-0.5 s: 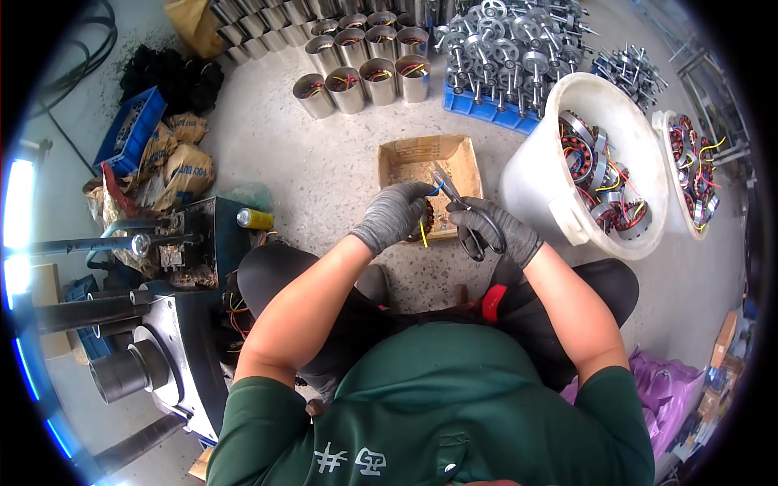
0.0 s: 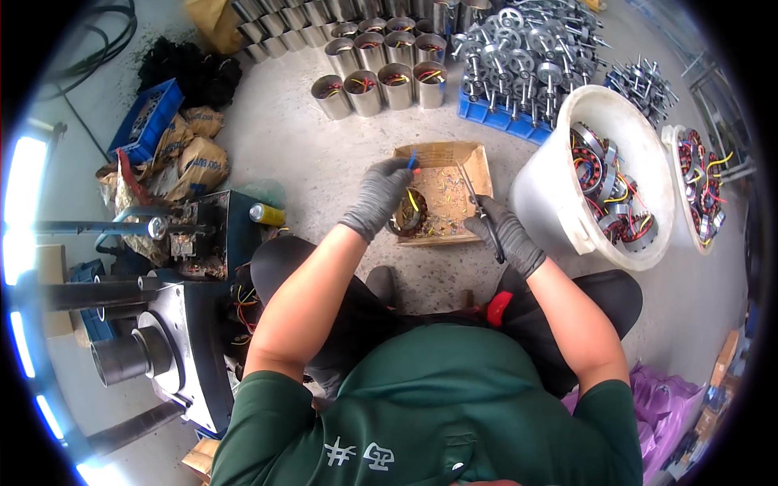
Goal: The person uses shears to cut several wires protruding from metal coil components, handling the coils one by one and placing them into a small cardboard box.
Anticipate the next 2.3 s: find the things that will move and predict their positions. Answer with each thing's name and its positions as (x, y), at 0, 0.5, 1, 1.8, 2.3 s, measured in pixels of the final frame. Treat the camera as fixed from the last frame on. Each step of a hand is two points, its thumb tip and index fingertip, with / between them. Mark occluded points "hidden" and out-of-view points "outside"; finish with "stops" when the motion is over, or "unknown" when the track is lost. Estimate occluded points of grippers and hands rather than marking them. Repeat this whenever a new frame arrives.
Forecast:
ring-shaped metal coil with colored wires: (407, 211) (288, 202) (260, 282) hidden hidden
black-handled metal shears: (480, 213) (489, 205) (482, 210) (460, 211) (491, 195)
left hand: (408, 172)/(413, 167) (260, 186)/(269, 183) (228, 261)/(230, 260) (398, 197)/(388, 188) (414, 179)/(413, 180)
right hand: (469, 221)/(471, 207) (483, 216)/(482, 201) (477, 227)/(475, 208) (474, 228)/(471, 195) (499, 213)/(503, 185)

